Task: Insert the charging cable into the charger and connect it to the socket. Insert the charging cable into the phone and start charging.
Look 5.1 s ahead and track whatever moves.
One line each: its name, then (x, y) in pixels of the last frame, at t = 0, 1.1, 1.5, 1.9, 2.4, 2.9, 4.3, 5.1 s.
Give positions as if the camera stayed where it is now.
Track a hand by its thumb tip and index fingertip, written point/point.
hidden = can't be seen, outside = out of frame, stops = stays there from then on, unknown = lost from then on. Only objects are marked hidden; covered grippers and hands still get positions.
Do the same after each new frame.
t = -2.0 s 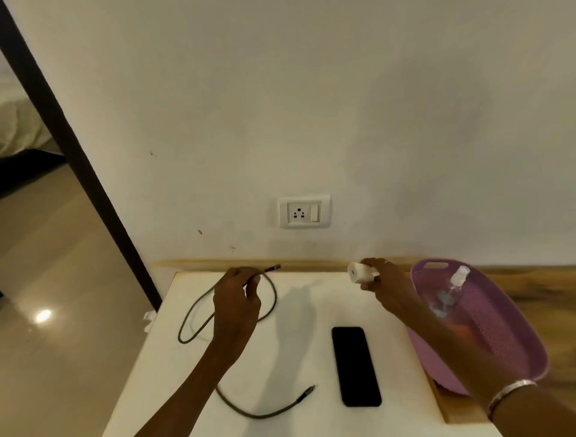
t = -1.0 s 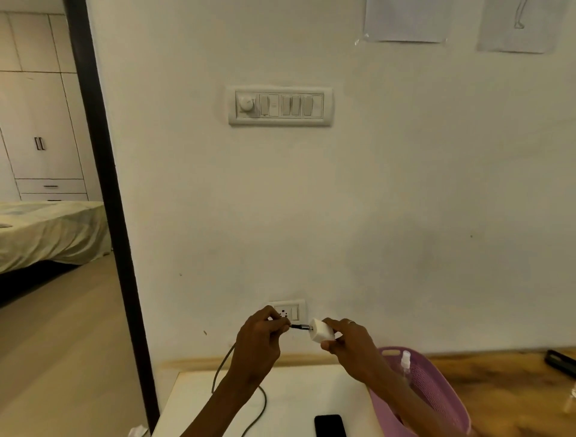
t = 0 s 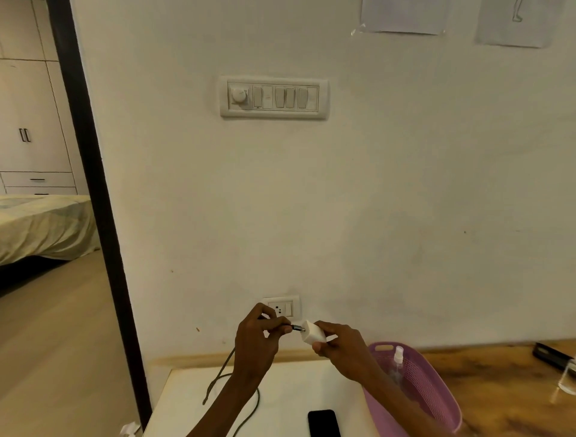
white charger adapter: (312, 332) (308, 336) (307, 341) (286, 344) (281, 320) stops
dark charging cable: (219, 376) (222, 384) (253, 409) (253, 436) (270, 406) (270, 413) (237, 435) (231, 435)
left hand: (291, 328)/(292, 319) (282, 337)/(285, 335) (297, 336)/(290, 343) (286, 352)/(288, 357) (284, 329)/(282, 333) (281, 326)/(279, 330) outside (269, 431)/(277, 427)
right hand: (312, 345)/(310, 327) (308, 346)/(305, 325) (314, 353)/(301, 334) (328, 367)/(320, 343) (331, 398)/(324, 380) (334, 399)/(326, 382) outside/(339, 408) (302, 434)/(318, 426)

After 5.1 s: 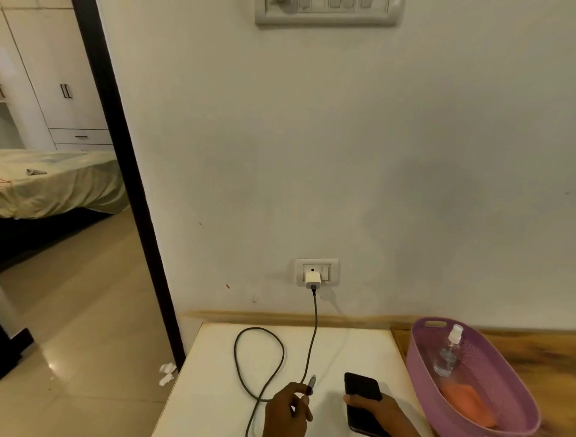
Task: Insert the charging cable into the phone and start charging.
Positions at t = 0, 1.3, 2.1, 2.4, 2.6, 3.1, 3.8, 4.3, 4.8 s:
dark charging cable: (261, 396) outside outside outside outside (308, 423) (292, 390) (291, 392) (294, 398)
black smartphone: (364, 403) (376, 337) (372, 334) (376, 340) (377, 340) (392, 335) (379, 384) (362, 403) (346, 394)
left hand: (303, 400)/(313, 398) (367, 379)/(357, 369) (360, 388)/(347, 377) (361, 394)/(341, 372) (367, 389)/(343, 368) outside (285, 422)/(291, 422) (283, 405)/(289, 401) (283, 409)/(293, 411)
right hand: (339, 408)/(355, 399) (396, 325)/(365, 318) (402, 319)/(362, 313) (407, 326)/(361, 317) (408, 326)/(361, 318) (419, 319)/(377, 316) (390, 364)/(364, 370) (364, 381)/(352, 393) (329, 393)/(356, 375)

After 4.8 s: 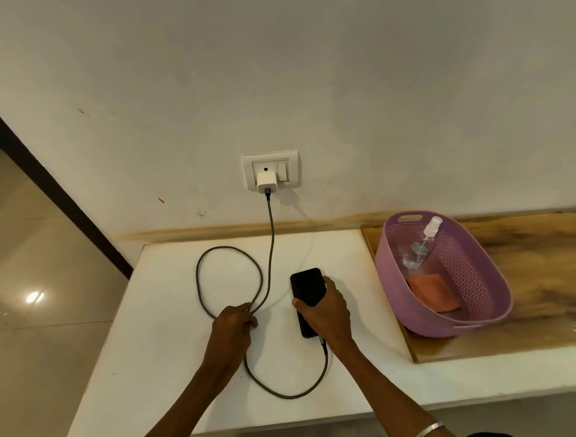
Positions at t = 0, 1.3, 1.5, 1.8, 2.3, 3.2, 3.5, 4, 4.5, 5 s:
dark charging cable: (253, 311) (246, 317) (246, 317) (246, 317) (246, 317) (252, 314) (254, 312) (266, 306) (256, 312) (274, 302)
black smartphone: (311, 300) (312, 307) (312, 307) (312, 307) (312, 307) (312, 307) (312, 307) (312, 307) (312, 306) (309, 286)
left hand: (242, 323)/(254, 322) (266, 272)/(258, 254) (259, 244)/(259, 231) (258, 244)/(257, 233) (257, 251)/(256, 241) (239, 306)/(245, 307) (249, 298)/(249, 293) (259, 298)/(265, 292) (255, 280)/(254, 276) (271, 306)/(275, 299)
right hand: (292, 302)/(321, 279) (309, 230)/(307, 194) (302, 223)/(292, 182) (298, 218)/(285, 180) (318, 228)/(303, 187) (349, 326)/(349, 302) (333, 335)/(344, 315) (313, 345)/(331, 320) (314, 340)/(331, 317) (312, 315)/(327, 298)

